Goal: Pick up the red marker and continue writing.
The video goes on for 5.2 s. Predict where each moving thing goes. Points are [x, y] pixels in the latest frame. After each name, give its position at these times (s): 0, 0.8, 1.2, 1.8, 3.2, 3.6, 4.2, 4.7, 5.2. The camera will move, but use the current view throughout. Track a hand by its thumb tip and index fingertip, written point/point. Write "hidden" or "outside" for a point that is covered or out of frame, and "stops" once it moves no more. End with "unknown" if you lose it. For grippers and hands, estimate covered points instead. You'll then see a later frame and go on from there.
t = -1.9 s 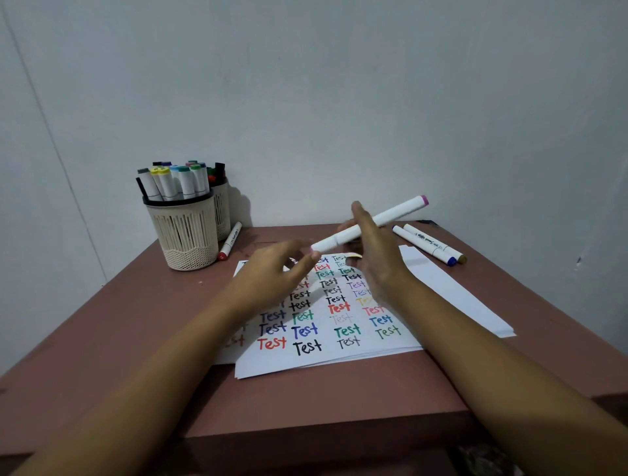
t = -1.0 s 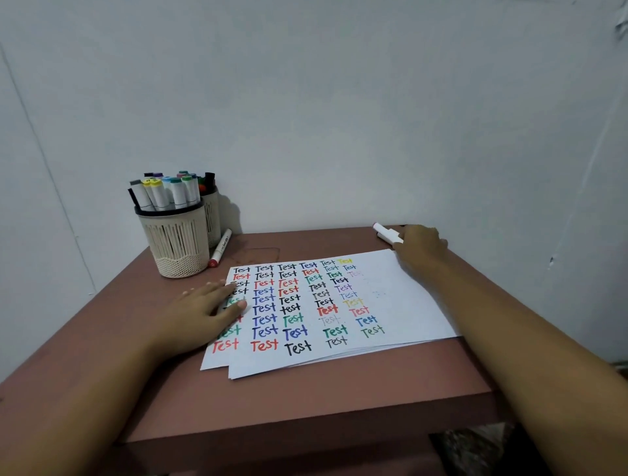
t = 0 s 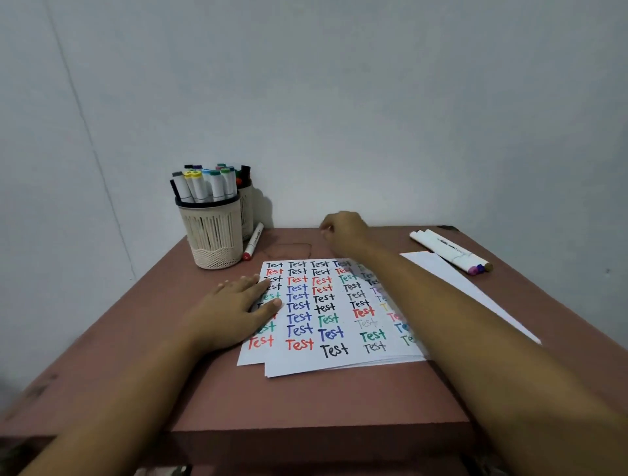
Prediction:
white marker with red ends: [253, 241] [255, 246] [301, 211] [371, 240] [442, 224] [428, 235] [424, 235] [432, 233] [426, 235]
red marker's white cap: hidden hidden hidden [330, 271] [307, 247] [304, 262] stops
left hand: [280, 299]/[274, 273] [281, 299]/[274, 273] [276, 285]/[272, 264] [348, 266]/[343, 264] [306, 246]/[317, 249] [313, 255]/[313, 244] stops
right hand: [327, 227]/[322, 226] [264, 240]/[258, 236] [300, 215]/[300, 215] [358, 238]/[361, 246] [420, 216]/[422, 223] [396, 255]/[405, 255] [393, 255]/[399, 255] [403, 251]/[406, 253] [396, 254]/[402, 256]

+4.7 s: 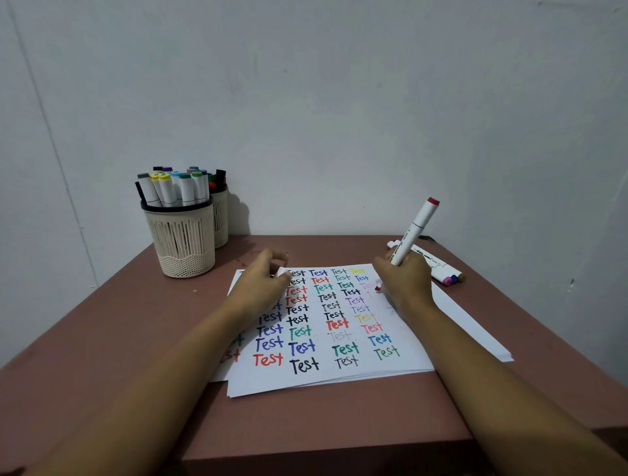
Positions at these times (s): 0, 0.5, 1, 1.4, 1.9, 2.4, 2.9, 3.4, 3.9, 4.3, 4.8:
white marker with red ends: [407, 243] [402, 246] [403, 243] [410, 243] [405, 243] [417, 240] [381, 244] [363, 248] [355, 254] [353, 254] [387, 224]
red marker's white cap: [282, 272] [282, 272] [283, 272] [283, 273] [283, 272] [292, 269] [310, 272] [327, 270] [314, 270] [314, 268] [350, 257]
left hand: [289, 266]/[290, 254] [290, 267]/[291, 255] [291, 268]/[293, 256] [291, 268]/[293, 257] [291, 268]/[292, 257] [298, 264]/[300, 259] [316, 270]/[318, 250] [326, 271]/[326, 253] [323, 266]/[314, 292] [319, 263]/[318, 281] [308, 267]/[307, 255]
right hand: [380, 261]/[383, 263] [373, 264]/[379, 267] [377, 262]/[378, 263] [385, 261]/[383, 260] [382, 262]/[383, 259] [386, 253]/[388, 258] [346, 250]/[349, 254] [329, 259]/[333, 259] [338, 244]/[330, 258] [334, 245]/[326, 258] [374, 212]/[363, 233]

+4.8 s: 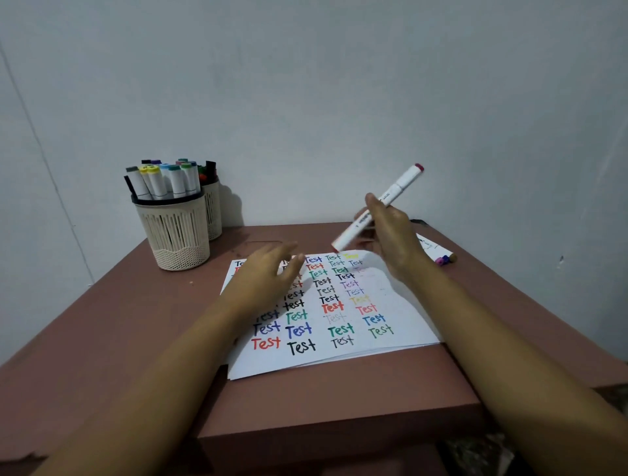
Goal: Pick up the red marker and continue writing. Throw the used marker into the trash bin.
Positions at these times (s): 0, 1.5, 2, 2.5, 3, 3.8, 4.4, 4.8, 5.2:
white marker with red ends: [378, 207] [395, 218] [399, 217] [516, 260] outside outside outside outside hidden
bunch of white markers: [435, 250] [399, 220] [416, 221] [585, 284] outside outside outside outside outside
left hand: [302, 253]/[300, 242] [299, 274]/[301, 261] [306, 273]/[301, 270] [436, 285]/[416, 280] [609, 313]/[579, 305] outside outside outside outside
right hand: [364, 196]/[355, 217] [409, 244]/[406, 237] [411, 241]/[414, 228] [535, 295]/[538, 279] outside outside outside outside outside

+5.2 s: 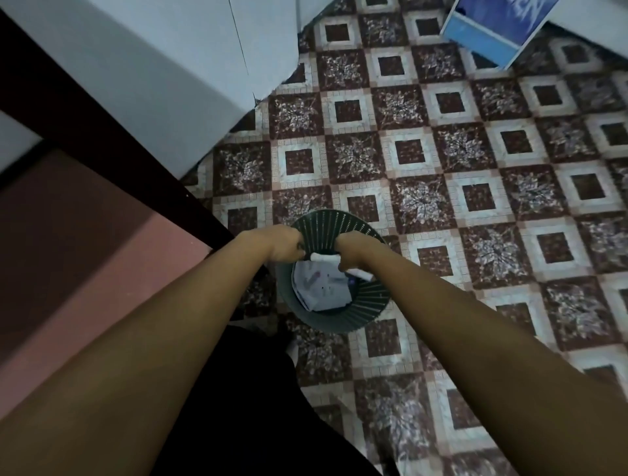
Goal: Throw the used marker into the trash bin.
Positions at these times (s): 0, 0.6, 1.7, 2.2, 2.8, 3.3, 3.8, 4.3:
bunch of white markers: [333, 264] [332, 293] hidden hidden hidden hidden hidden hidden
left hand: [305, 251]/[295, 253] [310, 216]/[299, 201] outside unknown
right hand: [342, 267]/[348, 260] [341, 225]/[347, 207] outside unknown

